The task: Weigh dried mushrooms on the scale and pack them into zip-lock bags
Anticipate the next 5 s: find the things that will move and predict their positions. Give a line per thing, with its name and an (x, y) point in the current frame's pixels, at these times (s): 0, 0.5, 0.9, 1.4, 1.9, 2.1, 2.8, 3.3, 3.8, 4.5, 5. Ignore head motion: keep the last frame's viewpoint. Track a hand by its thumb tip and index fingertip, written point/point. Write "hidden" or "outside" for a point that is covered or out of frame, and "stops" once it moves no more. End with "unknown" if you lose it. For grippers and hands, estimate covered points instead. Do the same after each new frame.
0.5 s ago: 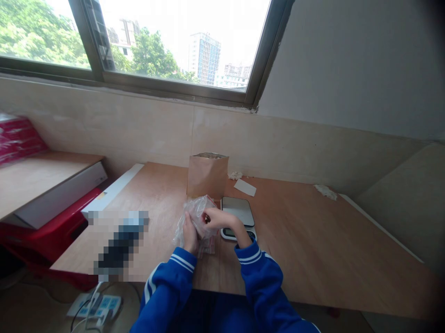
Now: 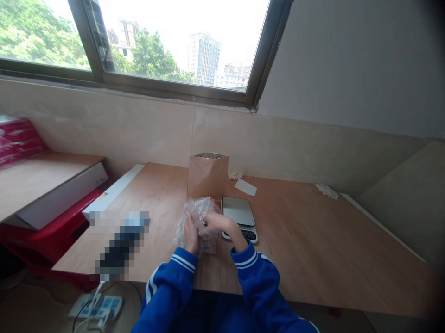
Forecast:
clear zip-lock bag: (199, 218) (199, 219) (201, 215) (201, 215) (202, 215) (202, 216) (212, 225) (208, 221) (204, 222) (192, 221) (211, 235)
small bunch of dried mushrooms: (205, 223) (209, 210) (214, 163) (208, 154) hidden hidden hidden hidden hidden hidden hidden
right hand: (203, 237)/(206, 234) (203, 219)/(202, 211) (211, 160)/(213, 155) (208, 154)/(206, 153) (202, 157)/(205, 160) (206, 154)/(206, 159) (222, 194)/(217, 196) (258, 209)/(249, 207) (263, 224)/(262, 232) (266, 226)/(265, 237) (267, 226)/(267, 236)

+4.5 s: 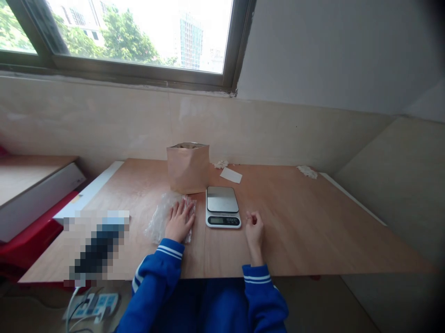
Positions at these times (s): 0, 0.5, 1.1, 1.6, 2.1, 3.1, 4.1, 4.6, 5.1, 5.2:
brown paper pouch: (188, 167) (188, 167) (195, 172) (196, 175) (197, 178) hidden (189, 169) stops
clear zip-lock bag: (170, 215) (181, 228) stops
handful of dried mushroom slices: hidden hidden hidden hidden hidden hidden (186, 142) (219, 190) (224, 197) (223, 197)
left hand: (193, 215)/(192, 203) (196, 196)/(198, 189) (196, 150)/(197, 155) (194, 160)/(195, 162) (192, 166)/(195, 168) unknown
right hand: (248, 211)/(248, 220) (249, 211)/(249, 220) (251, 210)/(249, 218) (249, 211)/(249, 220) (248, 211)/(249, 219) (248, 210)/(248, 219) (231, 215)/(227, 219) (246, 212)/(238, 217) stops

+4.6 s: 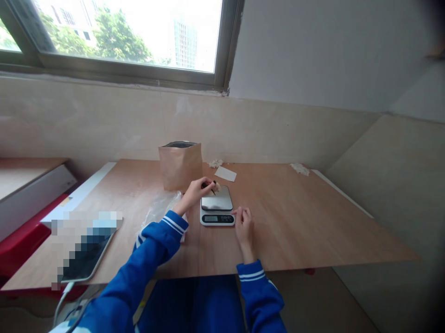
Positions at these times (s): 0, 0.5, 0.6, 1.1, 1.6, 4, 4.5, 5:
brown paper pouch: (181, 166) (181, 166) (181, 166) (181, 166) (181, 166) (189, 178) hidden hidden
left hand: (215, 183)/(214, 186) (216, 185)/(216, 187) (214, 184)/(214, 186) (211, 183)/(210, 186) (212, 177)/(211, 180) (186, 177)/(188, 175) unknown

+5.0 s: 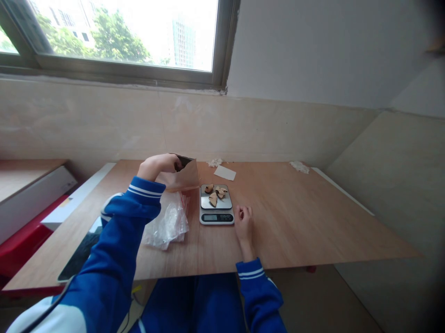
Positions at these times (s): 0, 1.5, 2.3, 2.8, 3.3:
brown paper pouch: hidden (175, 163) (185, 168) (179, 169) (182, 175)
brown dried mushroom piece: hidden (209, 182) (246, 201) stops
right hand: (238, 207)/(236, 213) (208, 183)/(207, 179) (244, 200)/(243, 200) (244, 200)/(245, 198) (245, 200)/(247, 197)

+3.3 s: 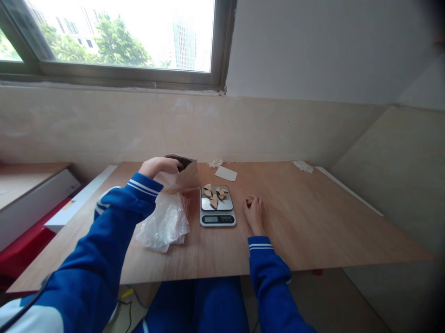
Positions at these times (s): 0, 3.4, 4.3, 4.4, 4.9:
brown paper pouch: (181, 177) (180, 177) (175, 166) stops
pale dried mushroom slice: hidden hidden (221, 200) (224, 201) (231, 199)
left hand: (177, 171)/(183, 169) (180, 170)/(186, 168) (226, 193)/(225, 191) (228, 196)/(227, 194) (219, 193)/(219, 194)

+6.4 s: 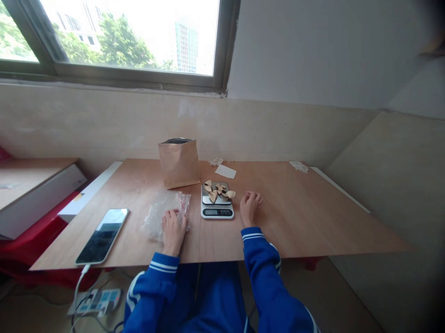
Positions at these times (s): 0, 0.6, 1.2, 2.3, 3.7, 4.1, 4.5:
clear zip-lock bag: (169, 211) (184, 195) (188, 197) (178, 210) (170, 222) stops
handful of dried mushroom slices: (216, 191) (216, 191) (216, 191) (216, 191) (210, 190) (212, 183) (190, 210)
pale dried mushroom slice: (231, 194) (231, 194) (231, 194) (195, 206) (192, 222) stops
left hand: (183, 215)/(180, 212) (190, 202)/(189, 204) (186, 199)/(183, 202) (188, 200)/(186, 211) (185, 200)/(184, 212) stops
right hand: (248, 196)/(246, 196) (251, 196)/(249, 193) (225, 206)/(224, 202) (222, 192)/(216, 193) (207, 190)/(206, 181) (205, 184)/(206, 179) (214, 187)/(212, 180)

